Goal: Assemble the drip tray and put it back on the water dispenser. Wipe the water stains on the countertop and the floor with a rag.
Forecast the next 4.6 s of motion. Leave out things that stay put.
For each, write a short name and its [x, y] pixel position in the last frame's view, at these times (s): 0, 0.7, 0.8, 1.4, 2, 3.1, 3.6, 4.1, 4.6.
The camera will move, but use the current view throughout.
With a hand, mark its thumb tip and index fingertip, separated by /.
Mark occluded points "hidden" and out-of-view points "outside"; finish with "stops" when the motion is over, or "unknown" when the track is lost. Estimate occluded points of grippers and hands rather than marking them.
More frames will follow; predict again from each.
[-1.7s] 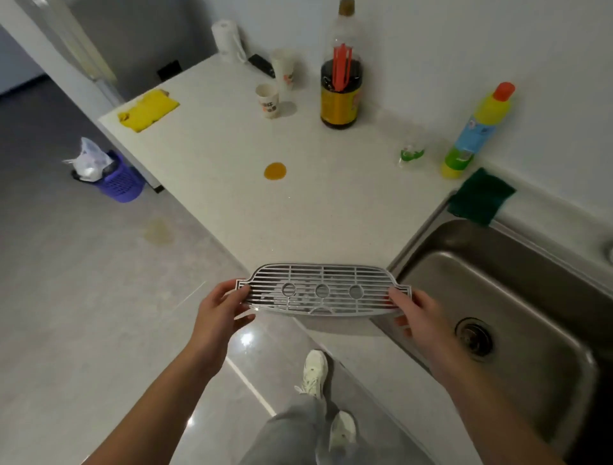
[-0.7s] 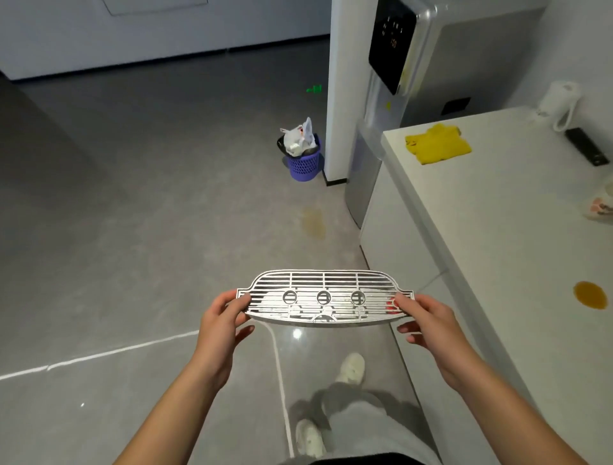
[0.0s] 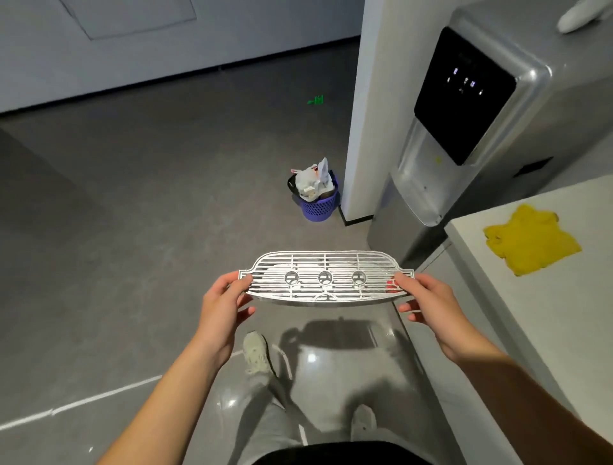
silver slotted drip tray: [326, 277] [335, 166] [345, 161] [395, 166] [409, 184] [417, 182] stops
yellow rag: [531, 240] [531, 240] [531, 240] [531, 240] [531, 240] [531, 240] [531, 240] [506, 245] outside
left hand: [250, 277]/[250, 276] [292, 145]/[292, 142] [305, 139]/[305, 135] [369, 136]/[373, 137] [391, 160]/[392, 160] [399, 160]/[398, 160] [393, 152]/[398, 154] [445, 180]/[454, 181] [536, 277]/[560, 277]
right hand: [398, 275]/[392, 279] [387, 192]/[379, 200] [394, 189]/[389, 194] [421, 202]/[416, 204] [427, 217]/[423, 218] [436, 214]/[432, 219] [477, 198]/[482, 198] [513, 237]/[522, 250] outside

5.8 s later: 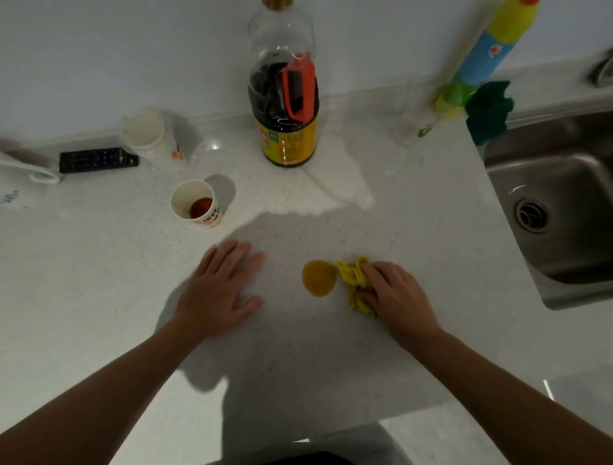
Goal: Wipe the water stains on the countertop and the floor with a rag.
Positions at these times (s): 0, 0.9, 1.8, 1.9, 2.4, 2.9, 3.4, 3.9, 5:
yellow rag: [357, 284] [339, 279] [307, 299] [313, 319] [310, 244] [342, 333] [292, 238] [337, 361] [359, 273]
left hand: [259, 295]/[257, 251] [259, 294]/[257, 250] [202, 294]/[206, 272] [189, 307]/[190, 278] [190, 309]/[191, 272] [189, 313]/[193, 277] [184, 302]/[189, 272] [186, 308]/[190, 275] [192, 312]/[192, 275]
right hand: [364, 290]/[370, 265] [310, 287]/[337, 242] [291, 317]/[308, 272] [292, 333]/[317, 291] [286, 252]/[312, 216] [322, 346]/[348, 304] [268, 250]/[292, 214] [312, 376]/[343, 330] [333, 280]/[369, 253]

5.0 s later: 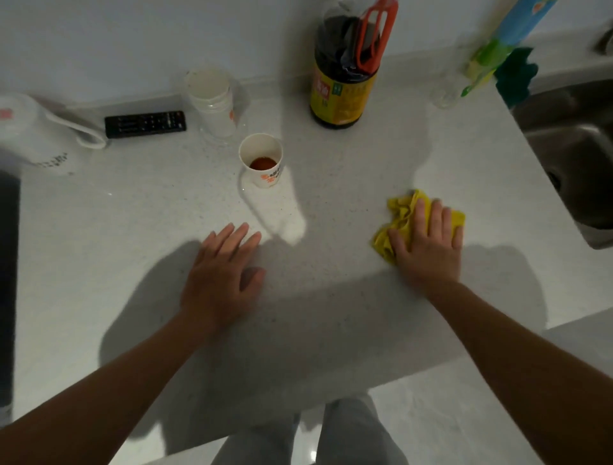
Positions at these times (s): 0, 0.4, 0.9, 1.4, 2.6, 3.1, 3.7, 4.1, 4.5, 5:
yellow rag: [416, 225] [324, 272] [330, 375] outside outside [193, 434] [202, 409] [187, 418] [183, 441] [170, 420]
left hand: [257, 270]/[253, 235] [249, 262]/[248, 237] [241, 384]/[235, 393] outside outside outside/[108, 456] outside/[111, 456] outside/[111, 457] outside/[111, 457] outside/[109, 454]
right hand: [393, 233]/[421, 207] [297, 290]/[324, 245] [328, 379]/[339, 366] outside outside/[173, 464] [199, 441]/[196, 429] [197, 424]/[203, 400] [182, 436]/[185, 411] [169, 464]/[181, 436] [164, 441]/[166, 415]

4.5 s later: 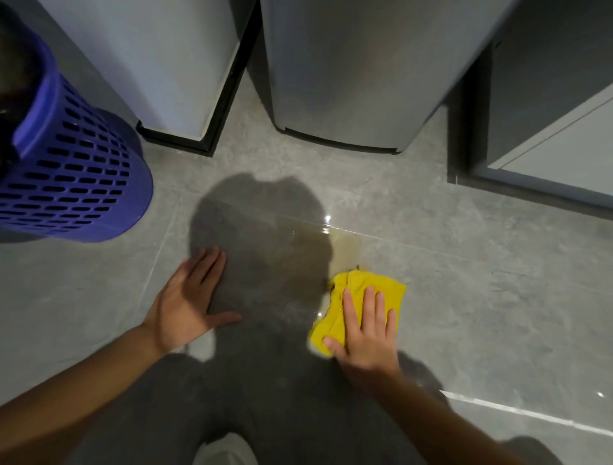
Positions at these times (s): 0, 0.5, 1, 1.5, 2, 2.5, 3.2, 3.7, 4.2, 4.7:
yellow rag: [358, 309] [352, 256] [345, 268] [318, 274] [307, 242] [258, 254] [288, 200] [359, 341] [329, 193] [341, 357]
left hand: [241, 315]/[219, 262] [238, 322]/[218, 254] [218, 326]/[188, 269] [207, 339]/[183, 274] [190, 352]/[162, 280] [178, 366]/[161, 280] [176, 369]/[157, 292] [193, 353]/[166, 272] [193, 349]/[168, 270] [201, 342]/[172, 280]
right hand: [323, 337]/[346, 302] [328, 286]/[341, 246] [314, 294]/[338, 254] [302, 307]/[309, 268] [275, 269]/[297, 226] [251, 294]/[242, 253] [259, 229]/[274, 193] [335, 385]/[345, 341] [296, 218]/[316, 185] [320, 406]/[325, 352]

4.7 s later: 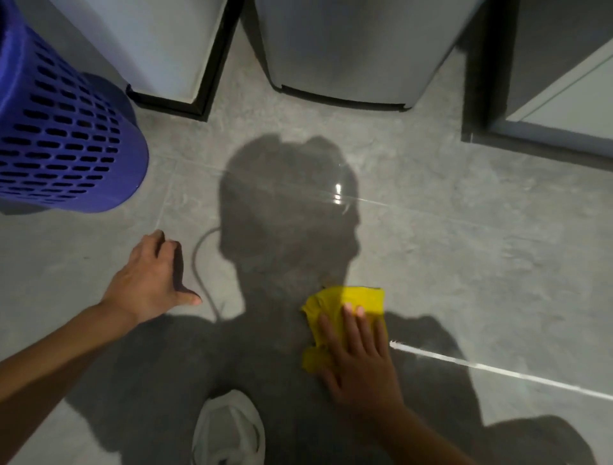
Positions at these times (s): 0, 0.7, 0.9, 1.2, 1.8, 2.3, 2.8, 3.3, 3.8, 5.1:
yellow rag: [344, 322] [294, 175] [265, 254] [377, 346] [334, 170] [339, 340] [380, 176] [272, 304] [415, 212] hidden
left hand: [205, 306]/[175, 247] [207, 297]/[173, 237] [192, 306]/[166, 237] [234, 301]/[215, 229] [197, 319]/[180, 262] [244, 300]/[226, 251] [204, 287]/[194, 250] [187, 283]/[187, 256] [246, 282]/[242, 250] unknown
right hand: [322, 367]/[328, 317] [264, 212]/[278, 173] [247, 294]/[248, 253] [347, 384]/[360, 339] [297, 197]/[317, 163] [315, 381]/[322, 334] [339, 196]/[366, 164] [260, 354]/[255, 310] [378, 228]/[402, 201] unknown

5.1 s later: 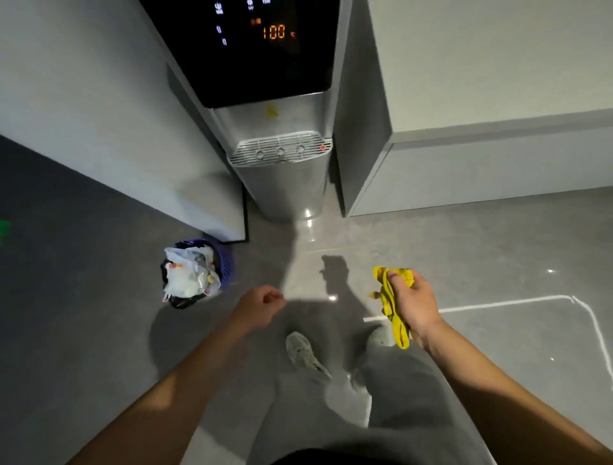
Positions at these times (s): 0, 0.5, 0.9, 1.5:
yellow rag: [393, 302] [541, 217] outside [597, 14]
left hand: [282, 304]/[281, 303] [382, 216]/[388, 217] [473, 87]/[485, 82] [472, 51]/[458, 24]
right hand: [389, 274]/[384, 281] [541, 184]/[522, 191] outside/[600, 69] [585, 10]/[590, 11]

